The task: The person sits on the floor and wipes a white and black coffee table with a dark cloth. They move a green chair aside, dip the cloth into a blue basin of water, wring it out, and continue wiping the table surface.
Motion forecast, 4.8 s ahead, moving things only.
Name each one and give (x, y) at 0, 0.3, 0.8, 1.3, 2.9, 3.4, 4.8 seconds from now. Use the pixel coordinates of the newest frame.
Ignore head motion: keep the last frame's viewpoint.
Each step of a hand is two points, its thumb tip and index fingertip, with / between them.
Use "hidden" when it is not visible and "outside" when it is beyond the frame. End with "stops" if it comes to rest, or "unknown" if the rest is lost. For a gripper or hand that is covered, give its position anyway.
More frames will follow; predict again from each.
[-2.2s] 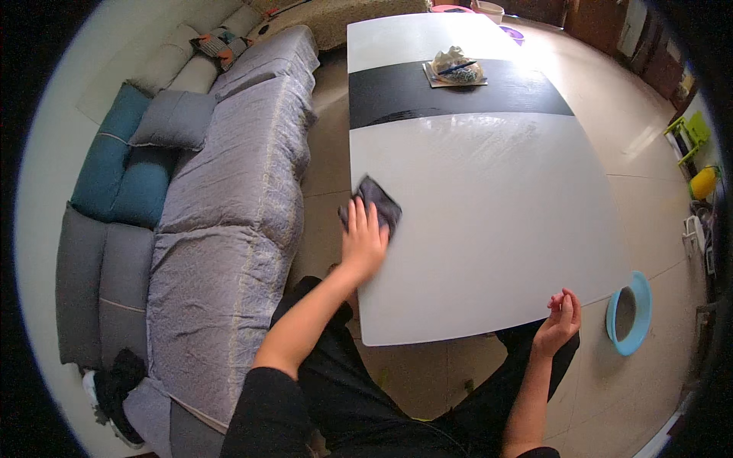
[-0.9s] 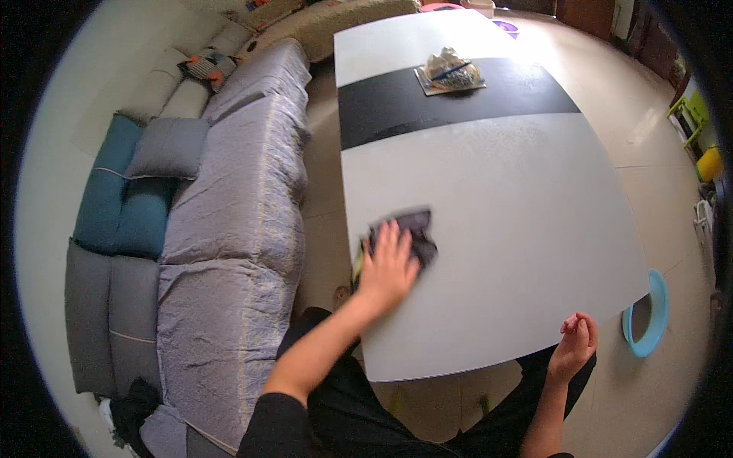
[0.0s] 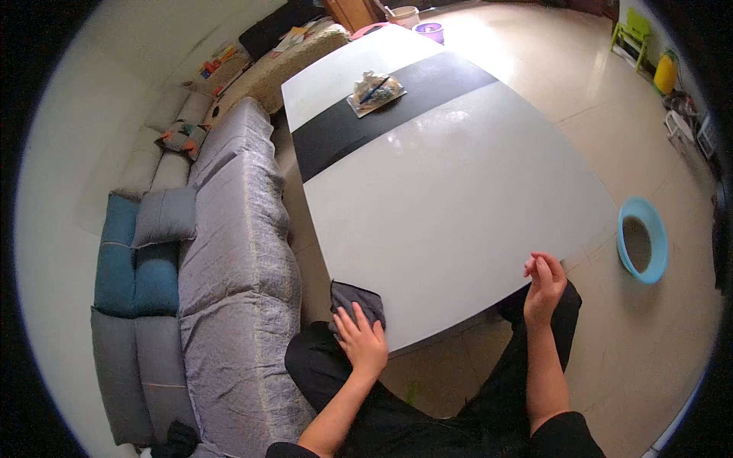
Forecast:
dark gray cleaning cloth: (357, 309) (466, 268) (349, 200) (520, 225) (454, 280) (379, 299) (364, 291)
left hand: (379, 321)/(355, 302) (488, 291)/(483, 260) (369, 201)/(351, 193) (527, 244)/(527, 218) (476, 299)/(468, 270) (314, 318)/(316, 306) (319, 298)/(320, 292)
right hand: (542, 260)/(534, 255) (546, 262)/(538, 257) (561, 263)/(552, 257) (579, 261)/(571, 254) (497, 281)/(491, 273) (364, 326)/(361, 299) (363, 323)/(348, 306)

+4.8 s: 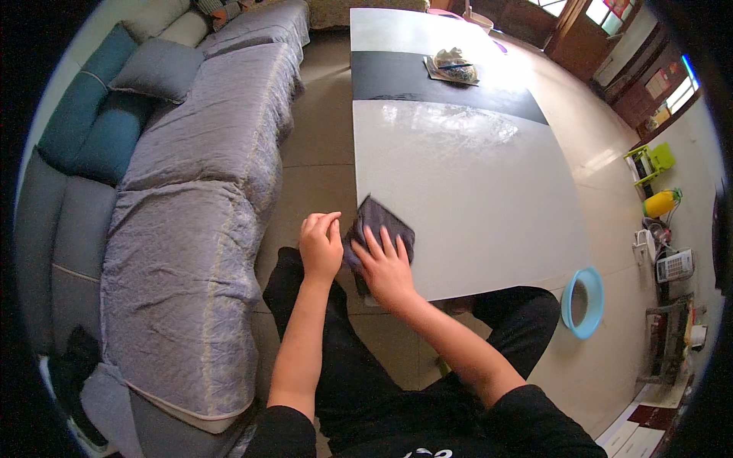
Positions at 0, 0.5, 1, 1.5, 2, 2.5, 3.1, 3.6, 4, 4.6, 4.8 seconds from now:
dark gray cleaning cloth: (380, 232) (399, 198) (417, 288) (379, 188) (381, 199) (388, 290) (373, 151) (399, 270) (379, 161) (500, 192) (445, 149)
left hand: (333, 220)/(335, 215) (325, 223)/(325, 224) (318, 234)/(322, 235) (312, 224)/(315, 227) (308, 223)/(312, 225) (320, 216)/(325, 219) (306, 215)/(312, 218) (307, 217)/(315, 222) (301, 218)/(308, 221) (307, 220)/(314, 222) (312, 216)/(319, 219)
right hand: (363, 266)/(356, 242) (378, 210)/(384, 183) (409, 319)/(401, 291) (359, 208)/(365, 182) (364, 217)/(365, 190) (383, 321)/(369, 295) (359, 165)/(362, 142) (408, 289)/(392, 261) (374, 165)/(376, 146) (497, 200)/(501, 178) (440, 158)/(437, 137)

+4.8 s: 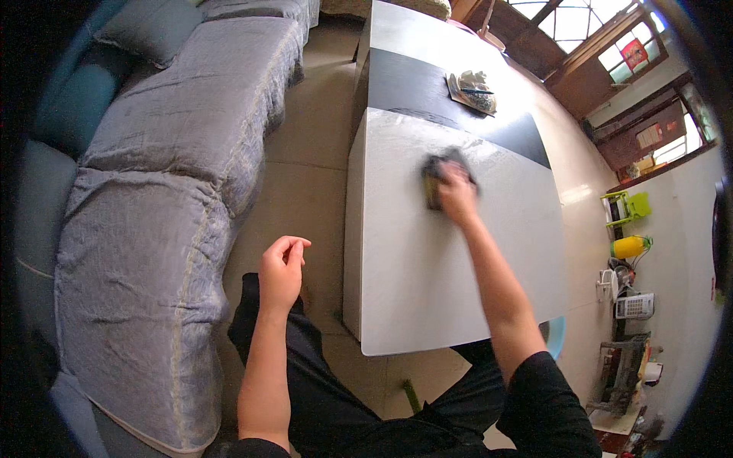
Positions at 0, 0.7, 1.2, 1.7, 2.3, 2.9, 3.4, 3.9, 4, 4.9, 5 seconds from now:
dark gray cleaning cloth: (448, 177) (381, 222) (381, 275) (377, 174) (524, 265) (505, 287) (427, 314) (539, 294) (513, 294) (545, 288) (542, 279)
left hand: (300, 243)/(307, 247) (305, 238)/(311, 240) (306, 239)/(314, 243) (294, 236)/(301, 239) (290, 233)/(295, 235) (298, 232)/(301, 234) (305, 244)/(309, 246) (276, 302)/(285, 297) (282, 300)/(288, 296) (321, 301)/(312, 286) (319, 301)/(309, 287)
right hand: (441, 187)/(441, 163) (380, 230)/(380, 203) (379, 296)/(376, 263) (351, 190)/(369, 156) (516, 258)/(526, 256) (501, 303)/(510, 283) (412, 336)/(423, 312) (533, 297)/(542, 289) (502, 298)/(515, 286) (547, 301)/(553, 286) (547, 286)/(553, 277)

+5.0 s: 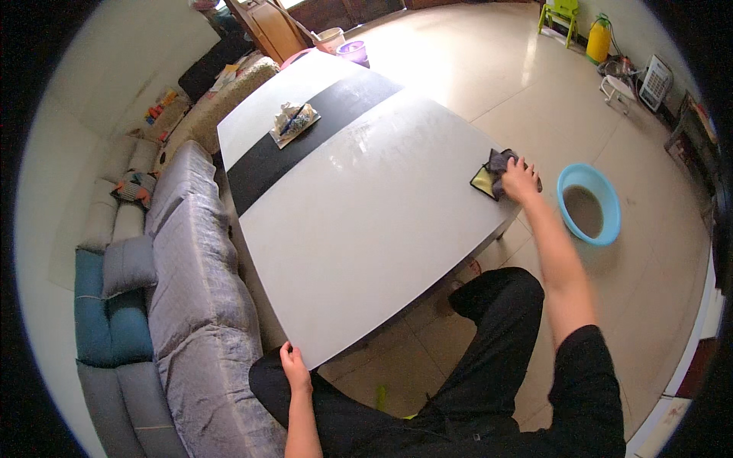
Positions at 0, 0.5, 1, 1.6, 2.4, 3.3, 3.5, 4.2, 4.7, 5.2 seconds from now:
dark gray cleaning cloth: (502, 174) (335, 297) (414, 138) (385, 245) (354, 324) (338, 326) (452, 221) (346, 314) (318, 297) (448, 215)
left hand: (295, 347)/(290, 341) (295, 349)/(292, 343) (301, 354)/(301, 348) (303, 352)/(302, 345) (270, 370)/(276, 362) (270, 362)/(275, 355) (270, 362)/(274, 354) (277, 356)/(282, 351) stops
right hand: (510, 176)/(513, 160) (342, 310)/(325, 304) (406, 146)/(410, 138) (404, 251)/(385, 235) (374, 334)/(343, 327) (354, 320)/(328, 312) (460, 224)/(458, 207) (362, 327)/(338, 305) (324, 312)/(313, 290) (446, 226)/(451, 201)

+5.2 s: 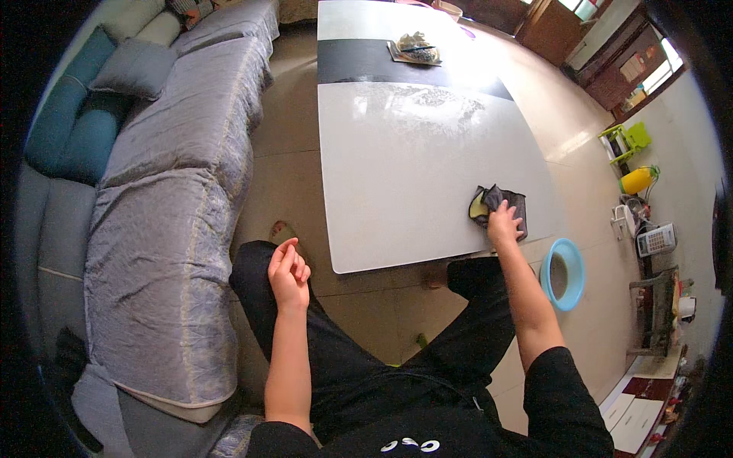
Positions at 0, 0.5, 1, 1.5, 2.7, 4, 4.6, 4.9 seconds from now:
dark gray cleaning cloth: (498, 210) (350, 225) (472, 222) (423, 229) (523, 213) (336, 225) (540, 218) (477, 198)
left hand: (288, 245)/(295, 240) (289, 243)/(295, 238) (286, 239)/(293, 232) (287, 243)/(292, 234) (291, 246)/(296, 237) (313, 258)/(317, 249) (337, 261)/(341, 252) (349, 262)/(353, 252)
right hand: (494, 215)/(505, 201) (355, 244)/(345, 216) (463, 233)/(472, 212) (431, 240)/(428, 216) (518, 216)/(532, 210) (333, 246)/(326, 222) (541, 223)/(550, 219) (466, 209)/(478, 195)

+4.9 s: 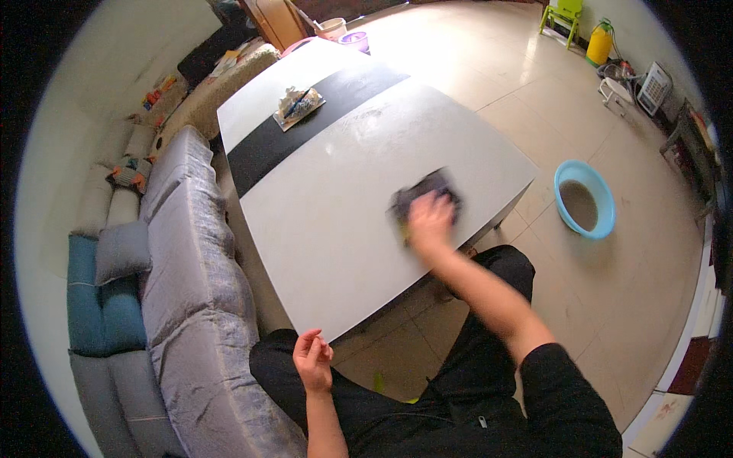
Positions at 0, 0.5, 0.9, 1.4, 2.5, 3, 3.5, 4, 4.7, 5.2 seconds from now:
dark gray cleaning cloth: (425, 203) (377, 237) (502, 150) (280, 302) (369, 291) (341, 274) (462, 225) (312, 344) (424, 250) (349, 305)
left hand: (316, 338)/(317, 329) (335, 315)/(330, 296) (322, 350)/(326, 342) (315, 350)/(320, 342) (310, 373)/(314, 364) (310, 373)/(313, 365) (327, 368)/(331, 359) (330, 372)/(332, 363) (374, 332)/(373, 312) (362, 324)/(355, 295)
right hand: (420, 220)/(425, 199) (391, 242)/(377, 227) (496, 148)/(503, 138) (287, 315)/(276, 309) (388, 292)/(367, 276) (346, 296)/(336, 272) (472, 239)/(459, 228) (323, 367)/(311, 356) (429, 262)/(416, 258) (362, 322)/(346, 312)

